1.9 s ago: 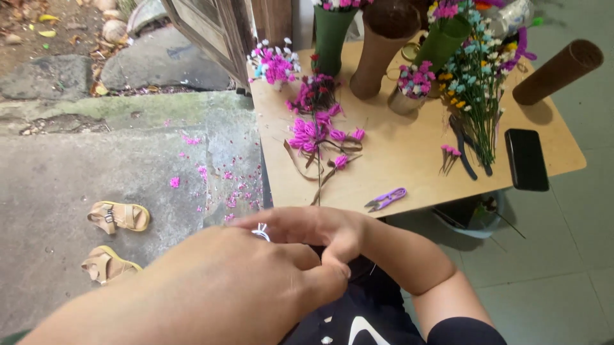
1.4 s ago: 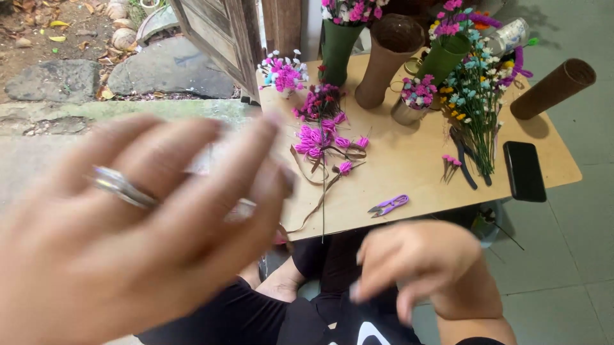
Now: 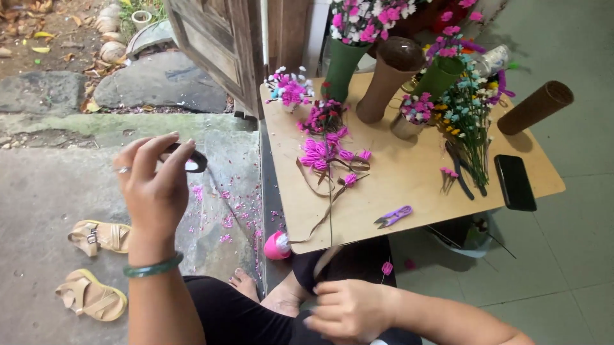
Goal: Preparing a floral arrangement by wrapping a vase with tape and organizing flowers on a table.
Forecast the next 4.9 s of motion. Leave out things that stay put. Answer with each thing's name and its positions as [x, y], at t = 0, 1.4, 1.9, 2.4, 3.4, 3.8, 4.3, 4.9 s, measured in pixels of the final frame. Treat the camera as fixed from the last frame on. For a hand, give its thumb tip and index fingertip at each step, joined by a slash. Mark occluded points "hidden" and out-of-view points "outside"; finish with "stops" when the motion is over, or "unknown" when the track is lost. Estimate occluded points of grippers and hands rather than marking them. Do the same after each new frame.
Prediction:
brown floral tape roll: [190, 160] [260, 184] [267, 210] [282, 215] [300, 213] [268, 196] [280, 203] [294, 213]
left hand: [178, 149]/[193, 145] [251, 177]/[247, 172] [279, 196]/[270, 191] [298, 210]/[290, 210] [294, 205]/[292, 190] [262, 188]/[265, 177] [277, 191]/[272, 178] [298, 199]/[297, 190]
right hand: [324, 338]/[309, 324] [294, 230]/[283, 242] [288, 230]/[286, 236] [300, 227]/[304, 232] [310, 230]/[333, 169] [312, 226]/[313, 235] [314, 234]/[321, 246] [309, 229]/[314, 239]

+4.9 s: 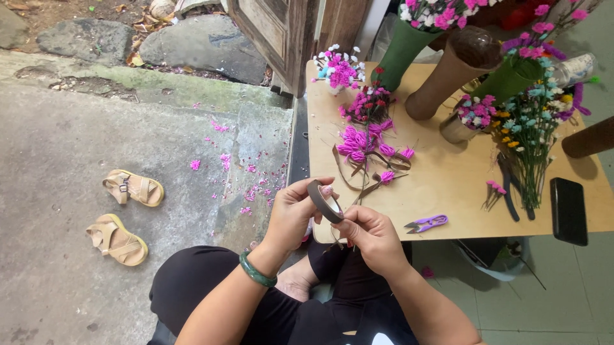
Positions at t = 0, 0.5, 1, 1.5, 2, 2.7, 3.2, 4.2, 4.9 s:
brown floral tape roll: [325, 201] [318, 209] [331, 212] [342, 211] [299, 185] [318, 205] [336, 216] [467, 183] [476, 184]
left hand: [332, 188]/[331, 179] [334, 190]/[331, 194] [348, 200]/[327, 186] [340, 208]/[333, 201] [300, 168]/[288, 165] [327, 188]/[320, 183] [352, 211]/[346, 210] [364, 206]/[365, 200] [478, 85]/[480, 69]
right hand: [338, 221]/[341, 231] [339, 216]/[347, 191] [336, 239]/[342, 187] [339, 231]/[342, 200] [347, 236]/[342, 232] [342, 228]/[343, 228] [336, 239]/[362, 188] [432, 196]/[491, 158] [520, 59]/[507, 40]

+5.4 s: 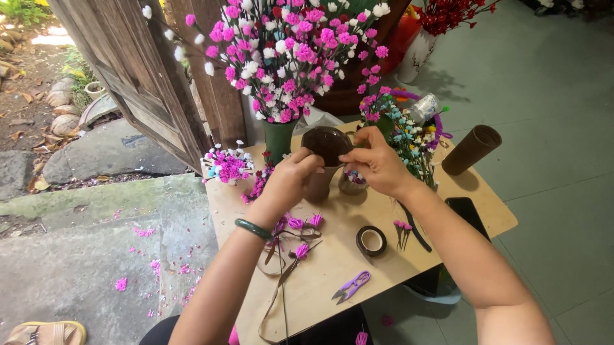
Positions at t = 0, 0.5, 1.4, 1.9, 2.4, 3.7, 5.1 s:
brown flared vase: [323, 161] [319, 164] [317, 165] [316, 158] [313, 157] [308, 165] [306, 158]
left hand: [320, 167]/[322, 166] [315, 174]/[313, 163] [306, 167]/[312, 167] [325, 177]/[330, 170] [315, 171]/[318, 167] [303, 173]/[305, 167] [327, 171]/[322, 168]
right hand: [349, 161]/[342, 161] [336, 168]/[331, 161] [339, 184]/[334, 143] [336, 162]/[330, 158] [338, 175]/[320, 149] [349, 185]/[328, 160] [347, 166]/[315, 160]

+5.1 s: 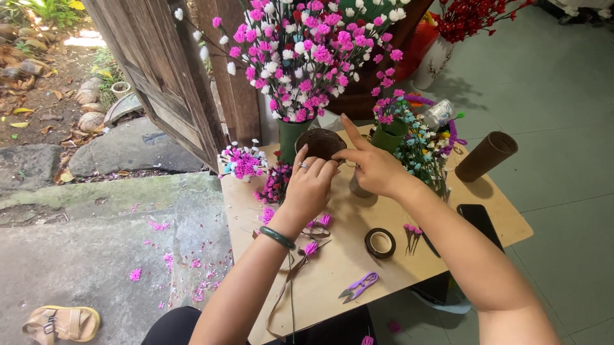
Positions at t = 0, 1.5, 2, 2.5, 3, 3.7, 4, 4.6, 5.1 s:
brown flared vase: [319, 156] [320, 170] [319, 164] [323, 170] [319, 165] stops
left hand: [340, 170]/[334, 166] [319, 178]/[311, 170] [331, 179]/[322, 174] [330, 192]/[325, 166] [329, 179]/[320, 178] [324, 191]/[319, 162] [335, 179]/[328, 175] [325, 187]/[318, 171] [327, 180]/[320, 173]
right hand: [359, 165]/[328, 159] [361, 187]/[342, 139] [353, 186]/[333, 170] [363, 193]/[352, 139] [356, 183]/[333, 169] [360, 187]/[341, 143] [357, 184]/[332, 169] [351, 203]/[340, 153] [347, 184]/[327, 170]

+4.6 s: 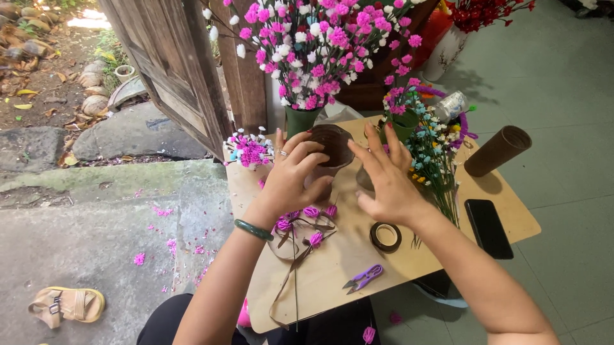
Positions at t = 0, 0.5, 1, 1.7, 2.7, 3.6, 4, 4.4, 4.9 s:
left hand: [334, 178]/[327, 161] [335, 171]/[328, 164] [342, 168]/[336, 161] [333, 174]/[327, 167] [338, 173]/[333, 169] [343, 171]/[336, 167] [328, 170]/[324, 161] [339, 168]/[331, 165] [329, 170]/[325, 146]
right hand: [359, 195]/[350, 144] [356, 175]/[336, 160] [362, 178]/[351, 140] [360, 189]/[352, 139] [356, 195]/[345, 160] [360, 183]/[345, 163] [367, 188]/[356, 129] [359, 179]/[340, 160] [363, 177]/[344, 152]

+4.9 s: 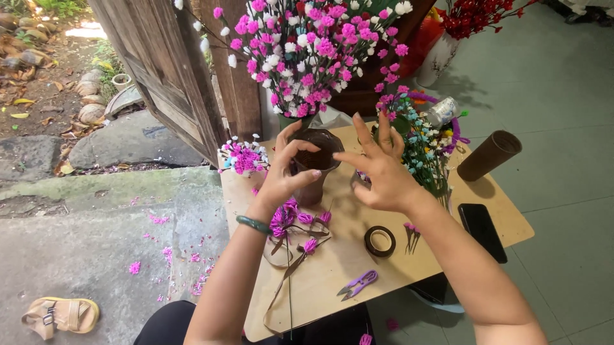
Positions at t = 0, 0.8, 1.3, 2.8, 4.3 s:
brown flared vase: [314, 165] [315, 166] [314, 168] [323, 170] [330, 161]
left hand: [321, 176]/[316, 152] [323, 181]/[316, 150] [319, 176]/[316, 169] [329, 187]/[307, 148] [333, 207]/[306, 166]
right hand: [354, 183]/[335, 157] [352, 175]/[337, 161] [349, 181]/[336, 132] [362, 196]/[347, 136] [418, 189]/[436, 186]

